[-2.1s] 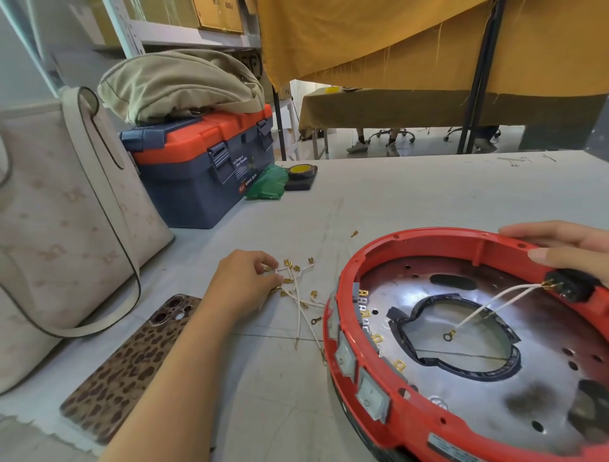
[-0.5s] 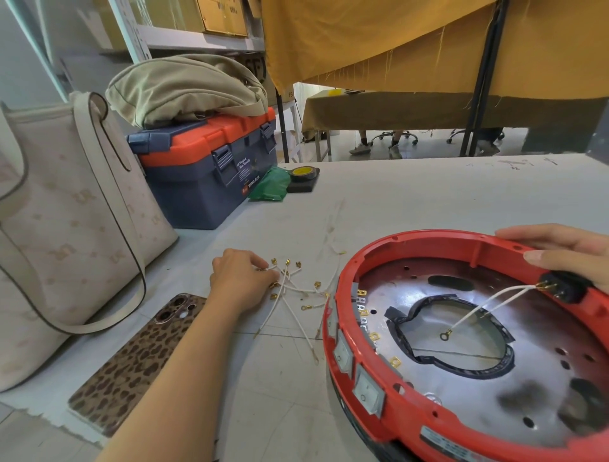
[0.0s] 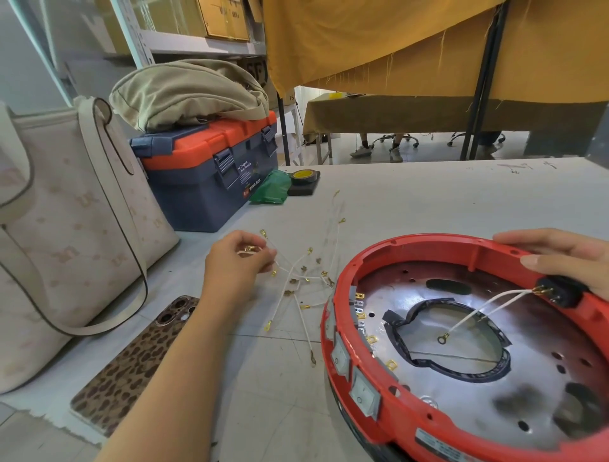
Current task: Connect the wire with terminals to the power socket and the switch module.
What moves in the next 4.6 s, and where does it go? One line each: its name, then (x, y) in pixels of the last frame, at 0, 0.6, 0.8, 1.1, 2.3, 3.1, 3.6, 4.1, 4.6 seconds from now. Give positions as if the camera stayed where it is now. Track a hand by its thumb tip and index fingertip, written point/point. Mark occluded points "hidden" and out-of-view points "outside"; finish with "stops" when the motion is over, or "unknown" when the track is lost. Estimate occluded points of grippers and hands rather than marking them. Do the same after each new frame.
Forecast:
red round cooker base: (472, 351) (472, 351) (472, 351) (471, 351) (475, 358) (475, 358) (475, 358) (475, 358) (442, 352)
white wire harness with brass terminals: (288, 265) (276, 236) (274, 224) (293, 222) (387, 243) (482, 336) (493, 355) (489, 359) (467, 379)
left hand: (273, 251)/(267, 246) (257, 218)/(265, 203) (268, 219)/(266, 193) (272, 225)/(279, 218) (333, 198)/(328, 194) (414, 269)/(426, 261) (485, 250)/(487, 245) (491, 227)/(499, 226) (516, 270)/(518, 277)
right hand: (529, 264)/(496, 239) (538, 269)/(495, 234) (533, 266)/(495, 233) (537, 271)/(493, 237) (537, 230)/(511, 229) (528, 245)/(537, 245) (511, 266)/(519, 272) (529, 242)/(517, 251) (511, 266)/(482, 254)

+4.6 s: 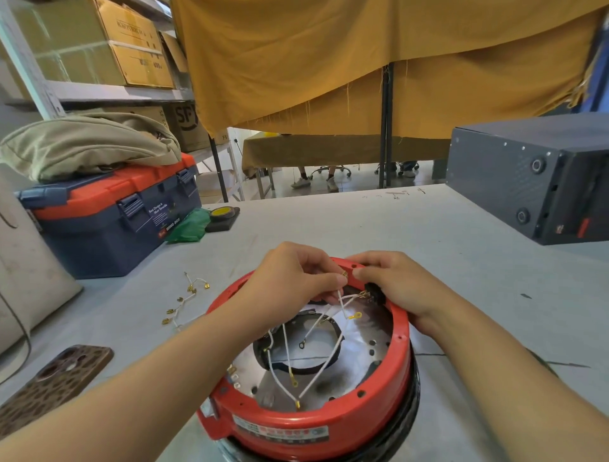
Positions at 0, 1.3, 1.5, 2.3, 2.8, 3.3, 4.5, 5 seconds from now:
red round cooker base: (309, 355) (293, 345) (293, 345) (292, 343) (293, 343) (299, 344) (322, 366) (312, 366)
white wire harness with brass terminals: (306, 371) (305, 370) (305, 370) (311, 365) (313, 365) (273, 338) stops
left hand: (342, 279)/(343, 284) (354, 293)/(355, 297) (354, 292)/(356, 298) (352, 292)/(364, 295) (354, 290)/(362, 292) (310, 265)/(313, 259) (312, 272)/(339, 258) (334, 273)/(349, 256)
right hand: (356, 276)/(336, 269) (354, 273)/(335, 267) (354, 274)/(335, 268) (354, 276)/(337, 269) (356, 272)/(338, 269) (356, 268)/(342, 248) (344, 277)/(336, 266) (351, 285)/(339, 266)

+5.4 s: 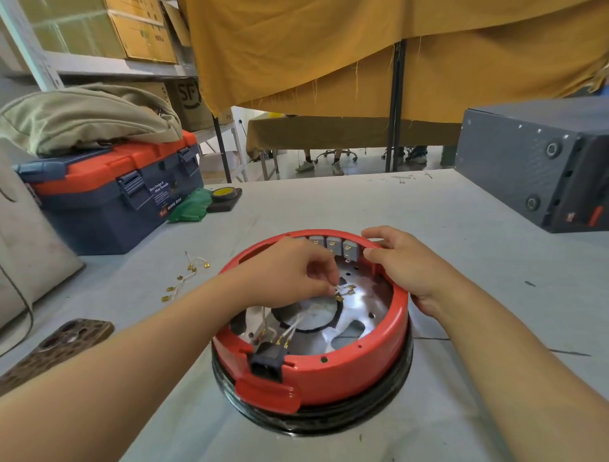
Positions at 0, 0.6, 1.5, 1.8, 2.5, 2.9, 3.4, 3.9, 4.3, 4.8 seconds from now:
white wire harness with brass terminals: (338, 290) (340, 294) (337, 275) (328, 297) (314, 299) (310, 294) (307, 273) (327, 274) (334, 275) (334, 279)
left hand: (336, 287)/(338, 283) (333, 298)/(347, 285) (328, 275)/(337, 273) (321, 304)/(327, 283) (309, 284)/(311, 284) (306, 273)/(311, 276) (292, 254)/(301, 259) (323, 273)/(335, 265) (334, 284)/(339, 285) (335, 280)/(337, 282)
right hand: (364, 250)/(354, 233) (357, 251)/(354, 241) (333, 263)/(329, 246) (328, 295)/(329, 287) (335, 299)/(334, 292) (335, 284)/(328, 279) (336, 273)/(327, 268) (342, 266)/(340, 256) (344, 255)/(334, 246) (355, 252)/(336, 233)

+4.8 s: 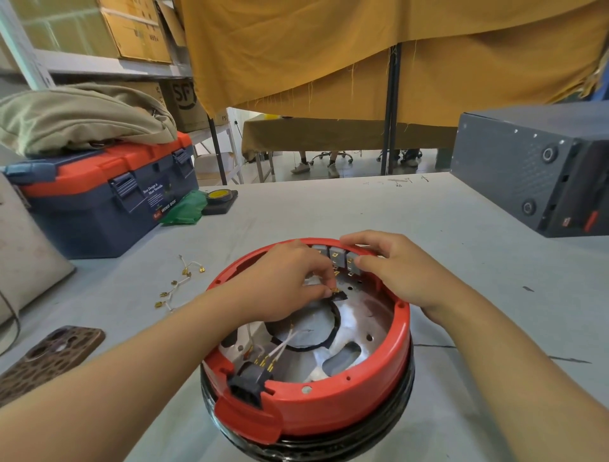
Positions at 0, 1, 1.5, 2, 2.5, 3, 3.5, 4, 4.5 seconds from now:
red round cooker base: (306, 335) (296, 340) stops
white wire harness with brass terminals: (333, 287) (294, 331) (347, 297) (357, 295) (358, 295) (359, 295) (360, 294) (306, 331) (323, 317)
left hand: (334, 286)/(335, 288) (350, 288)/(349, 292) (350, 293)/(354, 297) (357, 293)/(359, 299) (355, 291)/(359, 300) (355, 290)/(359, 300) (356, 287)/(358, 297) (356, 284)/(360, 295) (344, 273)/(349, 280)
right hand: (353, 257)/(334, 238) (345, 265)/(338, 256) (350, 256)/(348, 254) (351, 251)/(348, 254) (354, 248)/(350, 255) (350, 248)/(356, 260) (354, 246)/(351, 256) (349, 250)/(351, 261) (351, 251)/(347, 250)

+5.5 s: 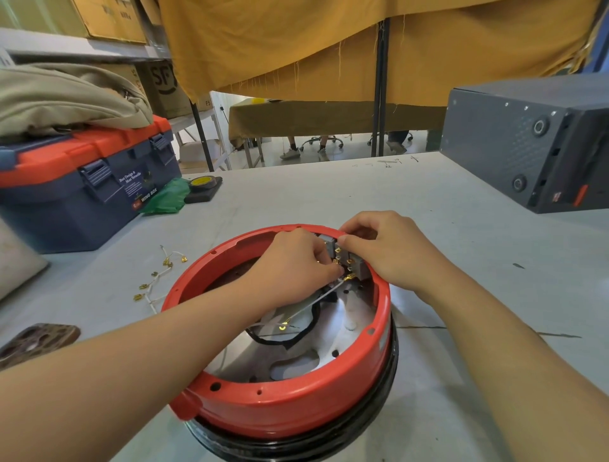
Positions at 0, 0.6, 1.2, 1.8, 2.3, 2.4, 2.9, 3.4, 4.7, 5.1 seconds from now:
left hand: (341, 263)/(329, 274) (336, 264)/(330, 274) (338, 268)/(329, 277) (335, 263)/(329, 275) (334, 258)/(330, 270) (335, 258)/(330, 271) (326, 250)/(327, 262) (309, 261)/(315, 266) (334, 269)/(329, 281) (327, 269)/(324, 281)
right hand: (337, 234)/(333, 232) (338, 234)/(334, 234) (339, 232)/(334, 232) (339, 232)/(334, 233) (339, 233)/(333, 232) (338, 233)/(333, 233) (338, 233)/(332, 232) (342, 234)/(323, 221) (336, 235)/(334, 232) (336, 235)/(335, 232)

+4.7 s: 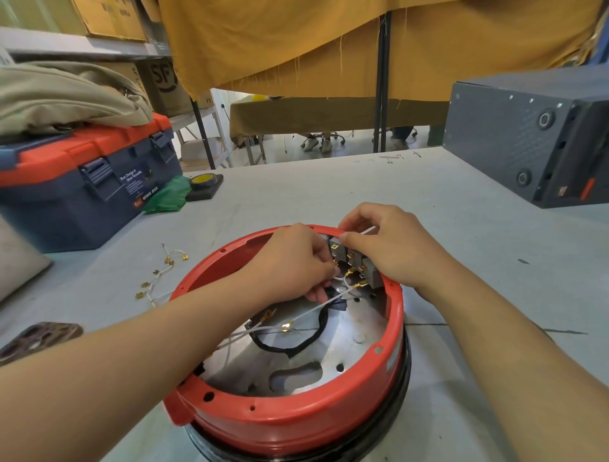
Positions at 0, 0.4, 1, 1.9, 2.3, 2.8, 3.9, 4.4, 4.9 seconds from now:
left hand: (336, 266)/(330, 278) (328, 266)/(326, 278) (329, 266)/(330, 275) (326, 263)/(327, 276) (327, 261)/(324, 277) (326, 260)/(325, 277) (331, 255)/(327, 274) (325, 260)/(332, 268) (326, 262)/(325, 271)

